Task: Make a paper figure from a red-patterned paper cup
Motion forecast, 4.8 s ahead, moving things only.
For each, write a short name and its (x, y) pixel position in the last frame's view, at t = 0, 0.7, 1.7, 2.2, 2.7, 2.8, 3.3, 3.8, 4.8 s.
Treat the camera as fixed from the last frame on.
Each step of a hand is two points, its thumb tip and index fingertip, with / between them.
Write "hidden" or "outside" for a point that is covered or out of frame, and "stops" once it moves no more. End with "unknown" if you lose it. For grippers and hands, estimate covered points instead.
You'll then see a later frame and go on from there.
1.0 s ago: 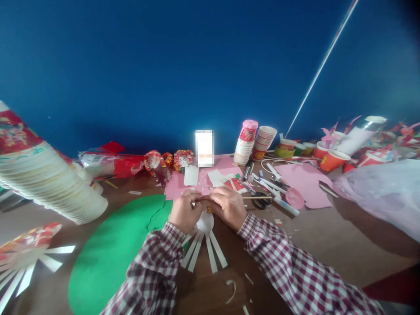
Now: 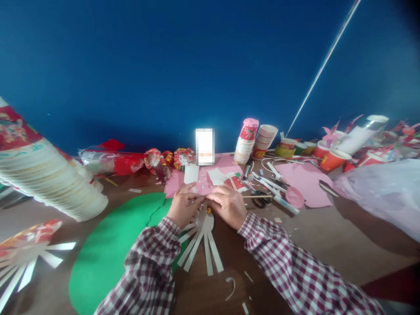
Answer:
left hand: (202, 196)/(204, 199) (203, 199)/(205, 199) (205, 201)/(205, 195) (203, 197)/(206, 191) (206, 202)/(206, 190) (206, 203)/(205, 190) (206, 198)/(208, 200) (206, 199)/(206, 208) (207, 198)/(205, 193)

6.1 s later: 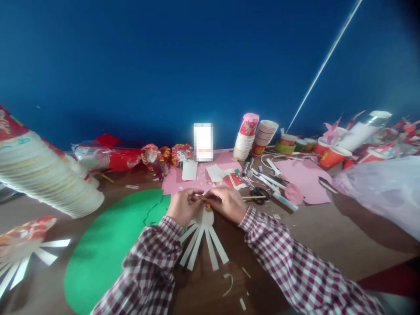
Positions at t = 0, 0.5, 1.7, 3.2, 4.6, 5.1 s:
left hand: (206, 200)/(204, 195) (206, 197)/(203, 189) (204, 200)/(203, 193) (197, 204)/(204, 194) (202, 208)/(202, 196) (200, 207)/(201, 196)
right hand: (206, 201)/(206, 198) (207, 201)/(204, 200) (206, 203)/(202, 199) (207, 204)/(198, 199) (204, 207)/(199, 206) (205, 207)/(201, 209)

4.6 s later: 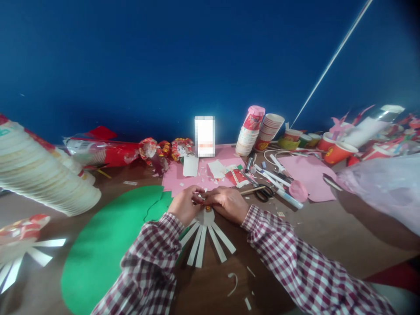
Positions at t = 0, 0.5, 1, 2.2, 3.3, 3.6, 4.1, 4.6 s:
paper cup cut into radiating strips: (205, 218) (205, 219) (206, 217) (211, 224) (217, 222) (216, 220) (215, 220) (215, 228)
thin wooden stick: (243, 192) (243, 193) (255, 190) (251, 194) (253, 194) (253, 194) (249, 195) (256, 191)
left hand: (204, 205)/(204, 193) (202, 205)/(203, 193) (202, 205)/(204, 194) (199, 199)/(194, 197) (196, 187)/(192, 181) (204, 190)/(205, 183) (210, 194)/(210, 196) (213, 198)/(212, 197)
right hand: (207, 204)/(201, 204) (207, 204)/(203, 206) (217, 194)/(212, 192) (215, 200)/(214, 197) (216, 198)/(207, 195) (215, 198)/(207, 193) (215, 200)/(213, 196) (219, 189)/(218, 188)

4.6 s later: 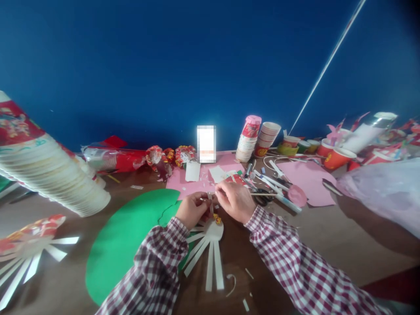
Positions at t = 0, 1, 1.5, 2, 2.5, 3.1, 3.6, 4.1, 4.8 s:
left hand: (213, 201)/(212, 201) (212, 203)/(213, 201) (213, 203)/(213, 201) (207, 192)/(210, 204) (209, 192)/(209, 206) (207, 191)/(209, 206) (209, 193)/(207, 207) (211, 195)/(209, 205) (212, 195)/(209, 202)
right hand: (219, 192)/(218, 192) (215, 195)/(211, 194) (214, 195)/(212, 196) stops

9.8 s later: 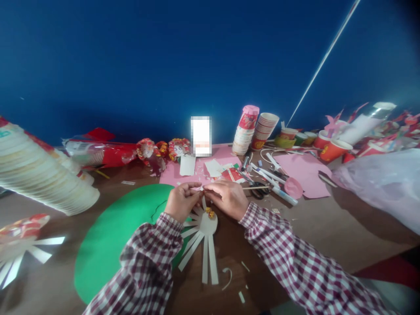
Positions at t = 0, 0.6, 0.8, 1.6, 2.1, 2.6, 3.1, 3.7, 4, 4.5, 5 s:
left hand: (206, 191)/(202, 186) (204, 188)/(201, 183) (204, 189)/(201, 182) (205, 191)/(200, 181) (204, 193)/(201, 186) (204, 195)/(207, 193) (205, 193)/(205, 201) (204, 189)/(201, 204) (205, 192)/(203, 202) (205, 193)/(206, 197) (206, 191)/(201, 181)

